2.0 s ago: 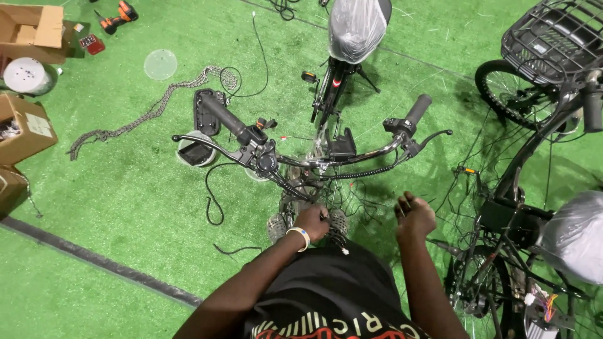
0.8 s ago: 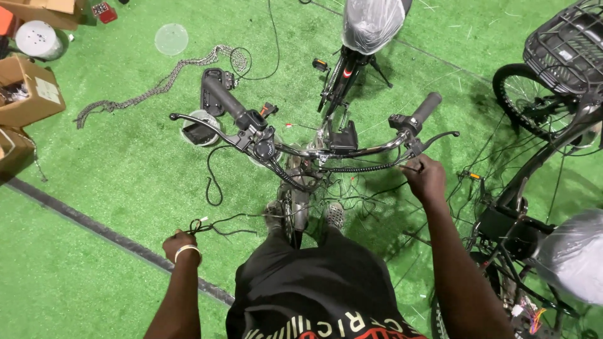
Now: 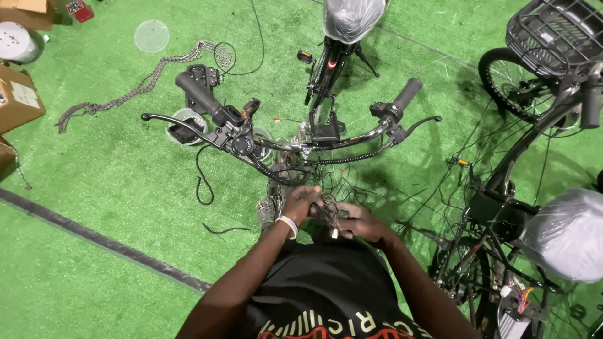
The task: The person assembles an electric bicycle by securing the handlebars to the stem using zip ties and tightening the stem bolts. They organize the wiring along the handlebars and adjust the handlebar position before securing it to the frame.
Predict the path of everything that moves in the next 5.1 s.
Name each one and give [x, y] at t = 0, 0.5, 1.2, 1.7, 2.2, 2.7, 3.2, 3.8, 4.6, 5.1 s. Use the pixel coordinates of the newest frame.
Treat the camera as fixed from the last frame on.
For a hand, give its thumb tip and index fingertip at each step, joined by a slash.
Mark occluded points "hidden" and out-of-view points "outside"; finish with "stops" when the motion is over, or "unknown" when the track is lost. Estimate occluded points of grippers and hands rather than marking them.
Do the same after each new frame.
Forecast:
bundle of thin black wires: [326, 205] [336, 186] [350, 190] [338, 182] [325, 176] [325, 174] [322, 176] [321, 174] [324, 174] [313, 174]
left hand: [317, 189]/[318, 192] [259, 222]/[247, 225] [318, 225]/[317, 212] [321, 180]/[311, 169] [313, 162]/[312, 161] [326, 179]/[324, 160] [317, 175]/[320, 159] [316, 162]/[320, 165] [313, 166]/[316, 161] [317, 188]/[304, 175]
right hand: [338, 224]/[333, 211] [412, 163]/[417, 163] [426, 154]/[431, 164] [368, 204]/[368, 202] [335, 171]/[333, 165] [324, 169]/[321, 152] [320, 173]/[323, 169] [319, 170]/[321, 155] [330, 175]/[321, 161] [321, 170]/[314, 161]

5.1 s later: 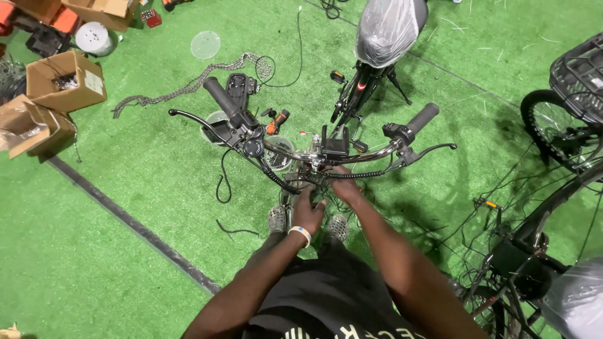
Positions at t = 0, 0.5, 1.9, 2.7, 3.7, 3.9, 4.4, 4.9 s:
bundle of thin black wires: [322, 186] [322, 190] [322, 188] [323, 193] [316, 196] [312, 196] [309, 194] [304, 191]
left hand: [323, 200]/[313, 186] [327, 197]/[317, 185] [321, 202]/[320, 199] [325, 202]/[322, 204] [315, 202]/[312, 201] [309, 204]/[306, 201] [300, 201]/[304, 203] [300, 196]/[301, 198]
right hand: [330, 184]/[325, 175] [333, 184]/[329, 176] [328, 187]/[329, 181] [326, 186]/[331, 185] [314, 186]/[324, 185] [315, 188]/[322, 186] [309, 182]/[326, 183] [307, 172]/[309, 178]

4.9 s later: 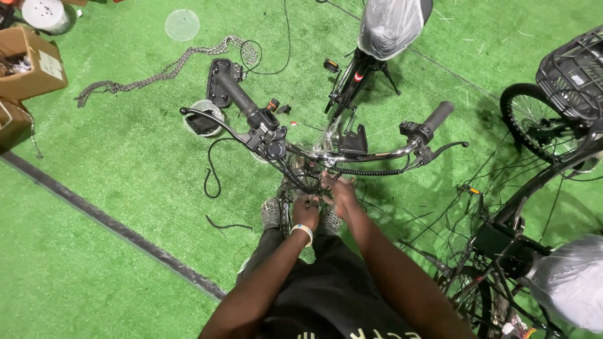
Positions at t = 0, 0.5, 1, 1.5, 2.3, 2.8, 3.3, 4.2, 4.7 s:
bundle of thin black wires: [319, 190] [318, 189] [315, 185] [318, 184] [341, 185] [345, 186] stops
left hand: [317, 196]/[315, 197] [316, 198]/[317, 199] [307, 216]/[307, 212] [300, 219]/[300, 217] [338, 187]/[335, 169] [338, 180]/[341, 181] [339, 186]/[344, 185] [344, 178]/[347, 179] [343, 175]/[348, 167]
right hand: [324, 171]/[323, 175] [323, 176]/[324, 179] [320, 177]/[324, 179] [322, 178]/[329, 171] [346, 177]/[346, 171] [344, 182]/[343, 178] [346, 187]/[348, 182] [349, 187]/[349, 180] [352, 186]/[349, 174]

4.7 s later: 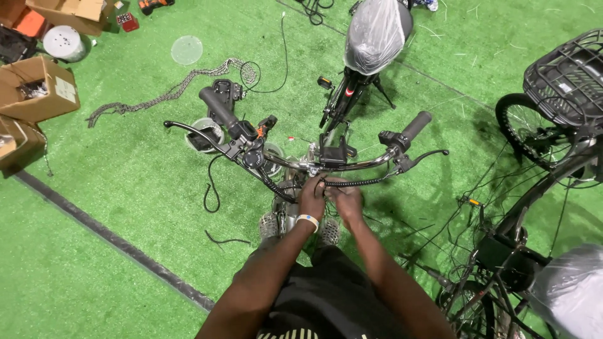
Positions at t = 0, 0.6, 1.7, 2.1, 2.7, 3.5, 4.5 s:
bundle of thin black wires: [325, 190] [326, 194] [324, 189] [324, 191] [326, 195] [316, 195] [304, 193]
left hand: [321, 184]/[327, 176] [324, 191]/[327, 200] [323, 182]/[322, 180] [323, 182]/[319, 183] [325, 193]/[329, 194] [318, 206]/[322, 206] [277, 189]/[277, 184]
right hand: [331, 194]/[329, 183] [327, 193]/[329, 187] [329, 188]/[323, 180] [325, 192]/[318, 179] [324, 189]/[325, 185] [320, 183]/[327, 187] [321, 187]/[317, 188]

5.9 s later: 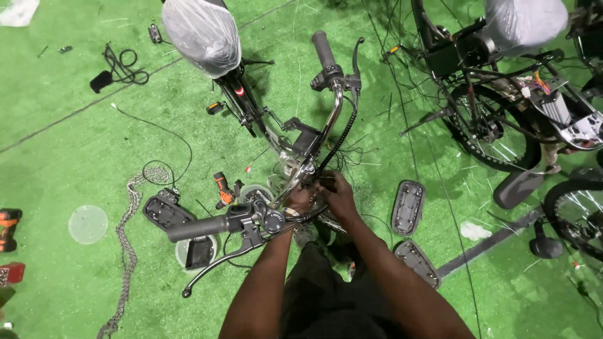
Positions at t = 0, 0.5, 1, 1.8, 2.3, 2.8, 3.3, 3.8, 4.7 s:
bundle of thin black wires: [318, 189] [329, 179] [325, 175] [321, 183] [315, 191] [318, 181] [320, 189] [305, 211] [303, 213]
left hand: [306, 186]/[302, 191] [311, 175]/[317, 170] [293, 159]/[306, 163] [296, 188]/[301, 189] [282, 199]/[296, 192] [293, 185]/[291, 187] [289, 215]/[276, 203] [245, 247]/[243, 237] [245, 226]/[244, 217]
right hand: [319, 188]/[322, 173] [334, 176]/[334, 172] [326, 172]/[326, 168] [323, 180]/[326, 175] [323, 169]/[324, 170] [332, 183]/[328, 174] [327, 205]/[320, 192] [323, 208]/[321, 197] [309, 210]/[314, 206]

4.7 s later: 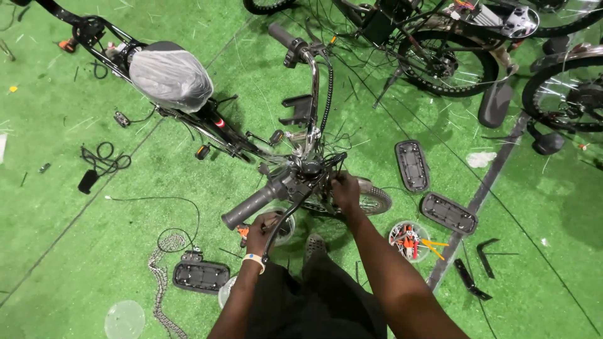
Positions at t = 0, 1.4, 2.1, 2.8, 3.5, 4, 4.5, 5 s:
bicycle handlebar: [310, 141] [310, 141] [310, 141] [310, 141] [316, 129] stops
bundle of thin black wires: [325, 184] [332, 134] [347, 113] [380, 120] [290, 145] [298, 137] [316, 138] [333, 149]
left hand: [280, 218]/[275, 212] [247, 167]/[248, 162] [360, 141]/[373, 137] [384, 132]/[399, 127] [313, 127]/[333, 131] [308, 129]/[331, 122] stops
right hand: [328, 182]/[331, 178] [380, 136]/[389, 128] [372, 114]/[366, 94] [602, 240]/[572, 235] [292, 208]/[300, 208] [324, 145]/[340, 144] [325, 151]/[336, 151] [348, 157]/[346, 158]

